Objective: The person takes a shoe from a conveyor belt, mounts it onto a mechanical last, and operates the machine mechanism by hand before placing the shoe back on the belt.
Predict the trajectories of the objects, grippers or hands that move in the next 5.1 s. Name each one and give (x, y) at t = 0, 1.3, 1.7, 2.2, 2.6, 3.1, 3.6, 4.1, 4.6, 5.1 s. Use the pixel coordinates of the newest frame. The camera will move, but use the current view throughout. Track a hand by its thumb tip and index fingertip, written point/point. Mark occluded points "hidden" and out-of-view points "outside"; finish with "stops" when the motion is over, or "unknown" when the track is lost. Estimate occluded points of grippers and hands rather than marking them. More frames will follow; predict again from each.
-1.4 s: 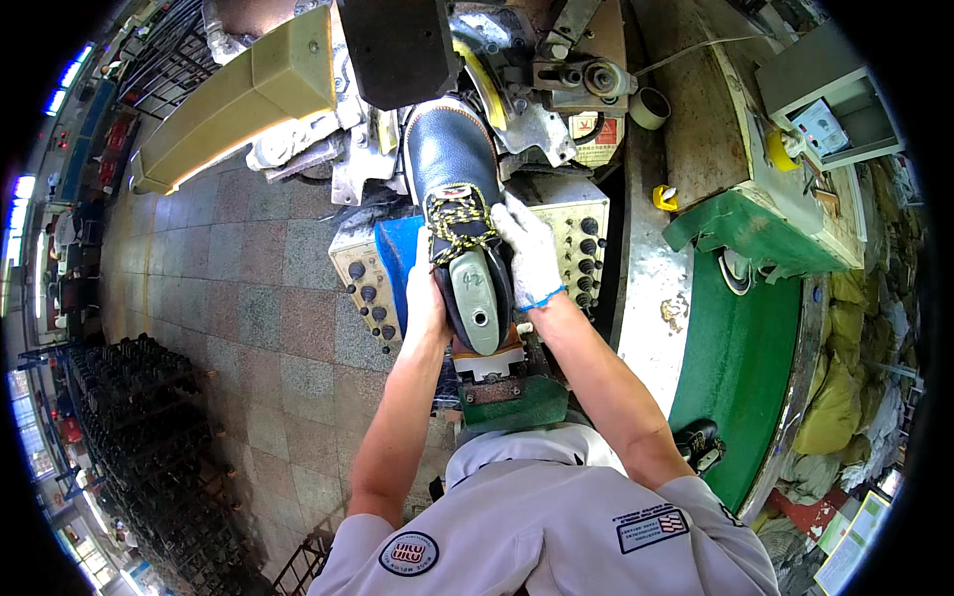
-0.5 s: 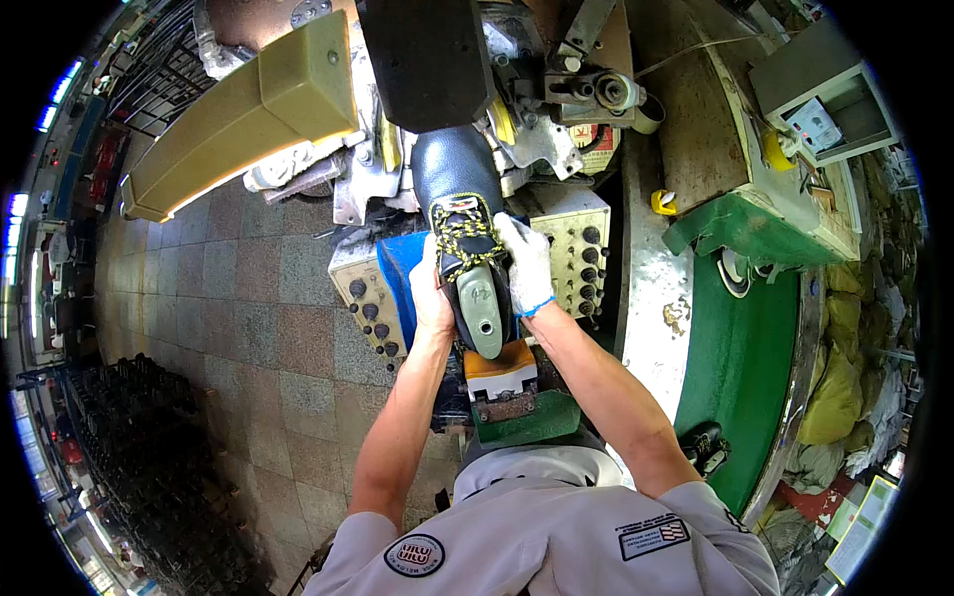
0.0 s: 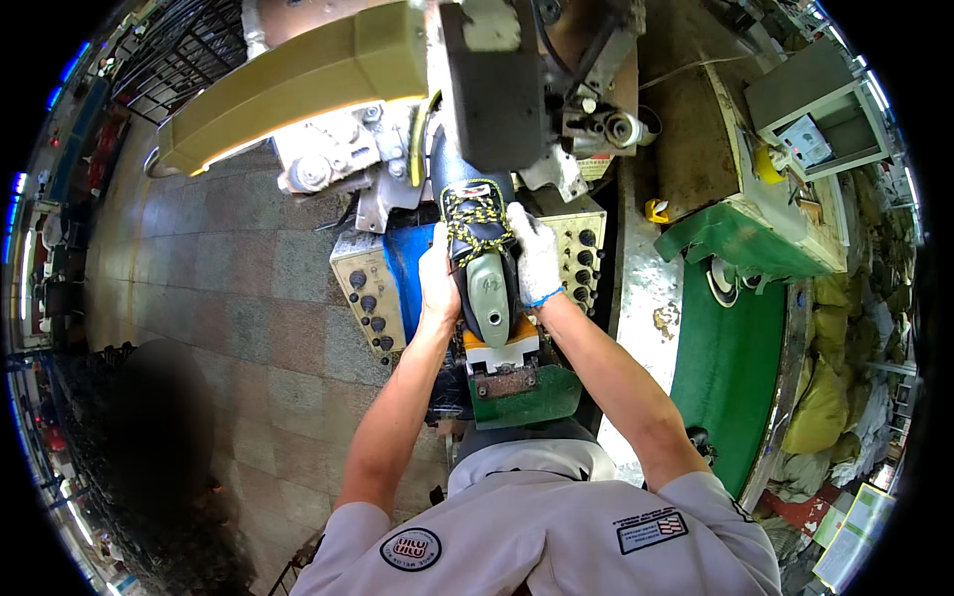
black yellow-laced shoe on a green last: (479, 231) (468, 239) (468, 239) (468, 239) (468, 239) (468, 239) (434, 315) (519, 301) (673, 413) (695, 439)
black shoe with blue-edged white insole: hidden (554, 383) (687, 382) (714, 403) (693, 445) (688, 422) stops
left hand: (451, 236)/(466, 229) (485, 391)/(485, 371) (682, 345)/(668, 324) (734, 371)/(725, 361) (663, 366)/(654, 349) (396, 316)/(395, 313) (449, 314)/(424, 310) (471, 273)/(451, 234) (620, 326)/(604, 311) (555, 316)/(550, 300)
right hand: (514, 211)/(501, 213) (631, 320)/(574, 291) (720, 379)/(703, 321) (724, 403)/(725, 360) (704, 411)/(713, 416) (623, 416)/(630, 406) (637, 394)/(645, 381) (592, 401)/(649, 323) (680, 461)/(677, 445) (652, 456)/(648, 459)

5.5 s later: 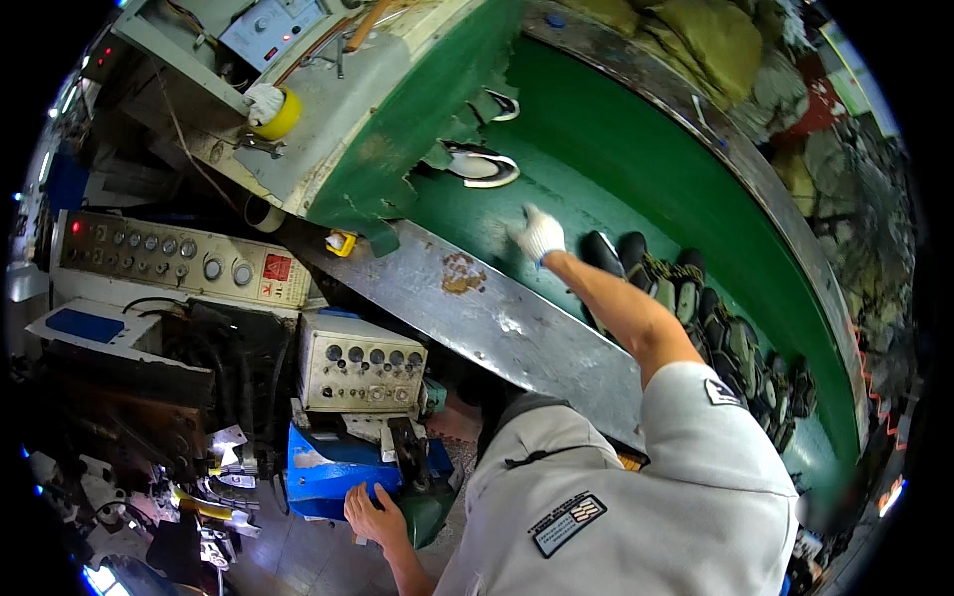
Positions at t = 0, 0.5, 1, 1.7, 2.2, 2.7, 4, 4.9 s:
black shoe with orange-edged white insole: (480, 167) (480, 179) (449, 327) (318, 485) (294, 490) (282, 483) (288, 481) (276, 509)
left hand: (375, 488)/(364, 487) (379, 498)/(371, 497) (416, 417)/(378, 378) (294, 512)/(301, 499) (275, 507)/(272, 497) (277, 504)/(286, 481) (275, 503)/(285, 481) (293, 506)/(278, 517)
right hand: (512, 229)/(525, 210) (470, 174)/(478, 142) (466, 324)/(453, 324) (314, 466)/(311, 471) (276, 489)/(271, 473) (266, 477)/(265, 464) (272, 472)/(278, 469) (455, 324)/(461, 318)

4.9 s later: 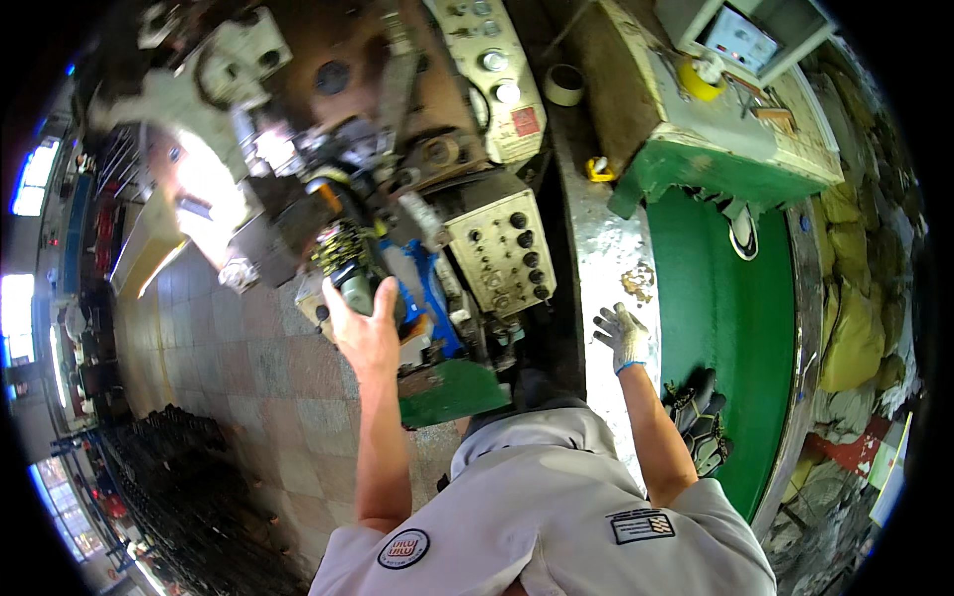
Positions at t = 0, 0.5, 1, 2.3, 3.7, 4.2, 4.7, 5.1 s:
black shoe with orange-edged white insole: (347, 265) hidden hidden hidden hidden hidden hidden (411, 334)
black yellow-laced shoe with white insole: (742, 231) (742, 231) (735, 232) (401, 306) (351, 256) (355, 258) (351, 256) (355, 276)
left hand: (386, 282)/(339, 274) (340, 288)/(310, 292) (314, 298)/(293, 294) (374, 291)/(379, 280) (333, 270)/(361, 254) (340, 265)/(368, 253) (338, 266)/(369, 256) (437, 360)/(402, 350)
right hand: (621, 306)/(615, 306) (730, 268)/(748, 269) (731, 226)/(741, 228) (457, 276)/(437, 285) (382, 231)/(376, 243) (387, 233)/(384, 244) (391, 228)/(386, 246) (558, 279)/(548, 271)

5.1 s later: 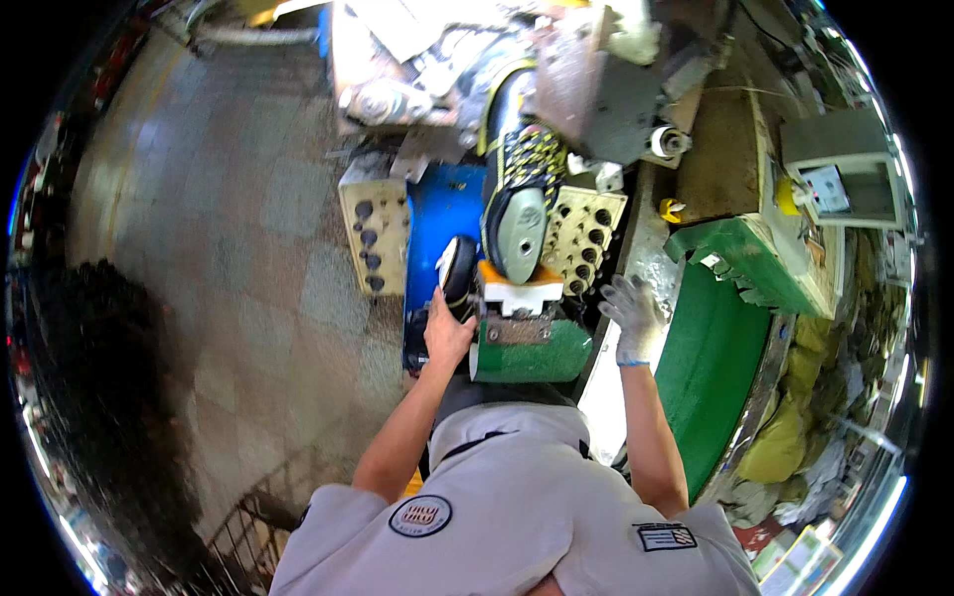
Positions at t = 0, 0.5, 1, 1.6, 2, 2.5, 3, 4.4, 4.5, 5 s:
black shoe with orange-edged white insole: (458, 273) (446, 279) (651, 356) (682, 369) (710, 342) (708, 358) stops
black yellow-laced shoe with white insole: (522, 179) (522, 179) (522, 179) (522, 179) (522, 179) (501, 228) (489, 256) (679, 354) (689, 360) (687, 360)
left hand: (470, 311)/(432, 285) (464, 313)/(427, 283) (629, 374)/(612, 319) (663, 360)/(652, 335) (584, 372)/(580, 357) (543, 293)/(531, 281) (501, 261)/(483, 231) (609, 253)/(598, 243) (566, 271)/(556, 257) (527, 312)/(509, 309)
right hand: (648, 287)/(631, 275) (635, 305)/(631, 286) (686, 323)/(650, 285) (697, 346)/(686, 334) (698, 344)/(716, 335) (654, 358)/(670, 352) (619, 396)/(617, 391) (681, 387)/(678, 373) (690, 381)/(689, 376) (698, 387)/(714, 397)

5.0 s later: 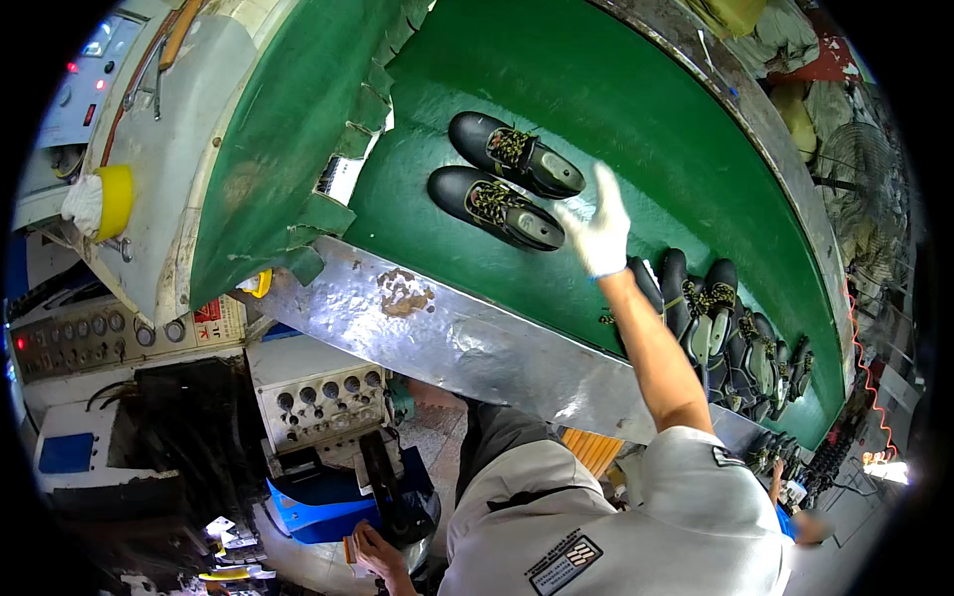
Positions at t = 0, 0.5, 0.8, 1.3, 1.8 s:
black shoe with orange-edged white insole: (514, 153) (509, 173) (393, 392) (349, 575) (361, 595)
left hand: (363, 527)/(365, 525) (364, 514)/(362, 514) (355, 476)/(298, 423) outside/(305, 564) outside
right hand: (558, 207)/(593, 167) (546, 211)/(549, 185) (463, 464)/(453, 380) outside/(379, 551) outside/(390, 584)

